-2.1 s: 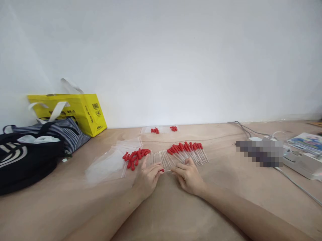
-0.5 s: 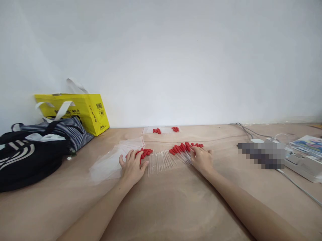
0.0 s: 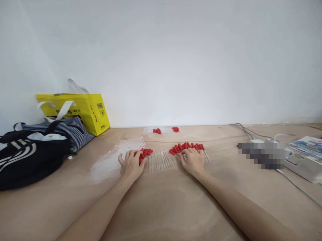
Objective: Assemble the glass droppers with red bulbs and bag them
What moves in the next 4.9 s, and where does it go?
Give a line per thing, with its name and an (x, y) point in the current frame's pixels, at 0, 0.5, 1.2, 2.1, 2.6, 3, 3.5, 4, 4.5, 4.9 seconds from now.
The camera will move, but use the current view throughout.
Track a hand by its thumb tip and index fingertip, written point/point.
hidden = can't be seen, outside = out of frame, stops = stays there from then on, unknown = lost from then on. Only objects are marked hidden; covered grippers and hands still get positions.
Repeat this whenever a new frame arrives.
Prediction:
red rubber bulb: hidden hidden (158, 163) (162, 165) (162, 170) (162, 169) (167, 146) stops
clear glass dropper tube: hidden hidden (174, 164) (169, 166) (169, 170) (169, 169) (175, 154) (169, 155) stops
left hand: (144, 158)/(143, 155) (144, 156)/(144, 155) (158, 165)/(160, 164) (162, 165)/(164, 167) (164, 170)/(165, 174) (165, 169)/(165, 172) (151, 159)/(150, 152) (145, 157)/(145, 156) stops
right hand: (182, 154)/(183, 156) (173, 156)/(176, 158) (182, 168)/(173, 163) (175, 170)/(169, 169) (178, 171)/(172, 173) (176, 171)/(168, 171) (179, 159)/(177, 161) (172, 156)/(173, 160) (172, 153)/(173, 157) (170, 153)/(171, 157)

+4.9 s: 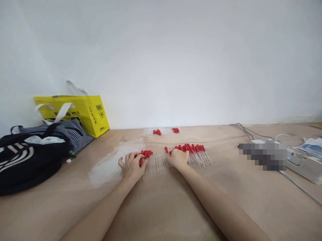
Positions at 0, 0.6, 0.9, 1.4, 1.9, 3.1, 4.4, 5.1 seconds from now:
red rubber bulb: hidden hidden hidden (158, 164) (160, 165) (164, 175) hidden hidden
clear glass dropper tube: hidden (169, 161) (170, 169) (167, 167) (171, 166) (169, 175) hidden hidden
left hand: (146, 160)/(144, 159) (142, 160)/(138, 164) (140, 159)/(137, 163) (155, 165)/(158, 164) (158, 166)/(162, 167) (165, 175)/(165, 180) (141, 159)/(139, 158) (136, 159)/(133, 159)
right hand: (170, 155)/(172, 158) (174, 162)/(175, 164) (181, 169)/(182, 171) (173, 167)/(176, 169) (175, 167)/(171, 168) (176, 176)/(171, 180) (179, 158)/(178, 160) (137, 170)/(143, 168)

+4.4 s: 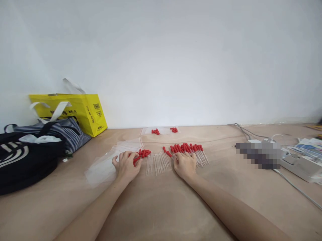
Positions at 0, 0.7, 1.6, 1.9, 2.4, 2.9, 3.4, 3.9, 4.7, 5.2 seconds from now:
red rubber bulb: hidden hidden hidden (147, 155) (159, 166) (159, 165) (158, 169) (160, 176) (169, 153) hidden
clear glass dropper tube: hidden hidden (173, 159) (178, 160) (170, 166) (168, 166) (167, 170) (167, 176) (175, 159) hidden
left hand: (139, 158)/(137, 158) (134, 159)/(131, 159) (141, 157)/(141, 160) (148, 156)/(149, 158) (155, 168)/(159, 165) (157, 167)/(161, 167) (159, 169)/(161, 172) (163, 176)/(163, 179) (146, 159)/(146, 154) (145, 162)/(145, 162)
right hand: (177, 158)/(176, 160) (135, 170)/(141, 168) (180, 162)/(179, 166) (184, 162)/(182, 163) (177, 169)/(173, 170) (175, 170)/(171, 171) (175, 174)/(169, 176) (177, 177)/(172, 180) (179, 160)/(177, 162) (169, 157)/(171, 159)

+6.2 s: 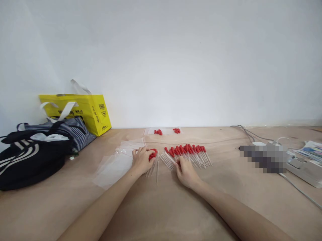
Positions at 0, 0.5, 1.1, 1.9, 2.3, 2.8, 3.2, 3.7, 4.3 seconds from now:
red rubber bulb: (151, 156) (158, 170) (159, 169) (160, 172) (162, 176) (160, 173) (161, 175) (168, 153) hidden
clear glass dropper tube: (172, 161) (171, 167) (168, 169) (168, 172) (168, 176) (170, 172) (170, 176) (176, 160) hidden
left hand: (153, 157)/(155, 155) (160, 169)/(160, 171) (161, 169)/(162, 170) (162, 173)/(164, 175) (164, 177)/(165, 180) (164, 173)/(163, 174) (164, 175)/(164, 178) (158, 167)/(159, 157) (153, 163)/(155, 160)
right hand: (177, 164)/(175, 166) (181, 170)/(175, 169) (178, 172)/(170, 169) (181, 175)/(168, 170) (180, 178)/(172, 178) (172, 172)/(170, 176) (172, 174)/(175, 183) (180, 164)/(176, 164) (178, 157)/(177, 158)

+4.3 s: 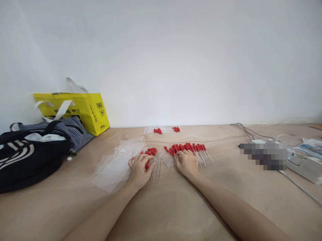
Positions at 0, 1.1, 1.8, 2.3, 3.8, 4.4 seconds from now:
red rubber bulb: hidden hidden (144, 159) (148, 161) (160, 170) (159, 169)
clear glass dropper tube: hidden hidden (181, 165) (175, 166) (172, 170) (171, 167)
left hand: (152, 162)/(154, 159) (153, 163)/(155, 162) (148, 160)/(147, 160) (148, 158)/(145, 161) (164, 171)/(166, 170) (163, 169)/(165, 167)
right hand: (178, 155)/(177, 157) (170, 157)/(172, 158) (185, 168)/(179, 165) (181, 169)/(180, 171) (178, 173)/(172, 172) (178, 172)/(174, 172)

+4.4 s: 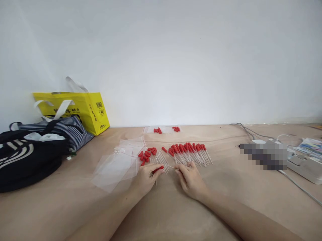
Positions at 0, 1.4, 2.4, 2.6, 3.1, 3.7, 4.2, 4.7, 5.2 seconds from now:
red rubber bulb: (159, 169) (163, 177) (160, 172) (162, 169) (164, 176) (170, 155) hidden hidden hidden
clear glass dropper tube: (172, 167) (170, 177) (169, 171) (172, 170) (171, 176) (178, 162) hidden hidden hidden
left hand: (163, 169)/(165, 167) (165, 178)/(166, 181) (165, 174)/(165, 172) (162, 171)/(163, 172) (166, 177)/(167, 181) (150, 159)/(151, 155) (143, 157)/(145, 156) (144, 157)/(145, 156) (147, 160)/(150, 158)
right hand: (178, 172)/(174, 172) (184, 179)/(176, 181) (174, 173)/(170, 173) (177, 170)/(174, 171) (177, 176)/(172, 179) (183, 168)/(175, 160) (177, 161)/(170, 158) (169, 159)/(169, 160) (165, 158)/(168, 158)

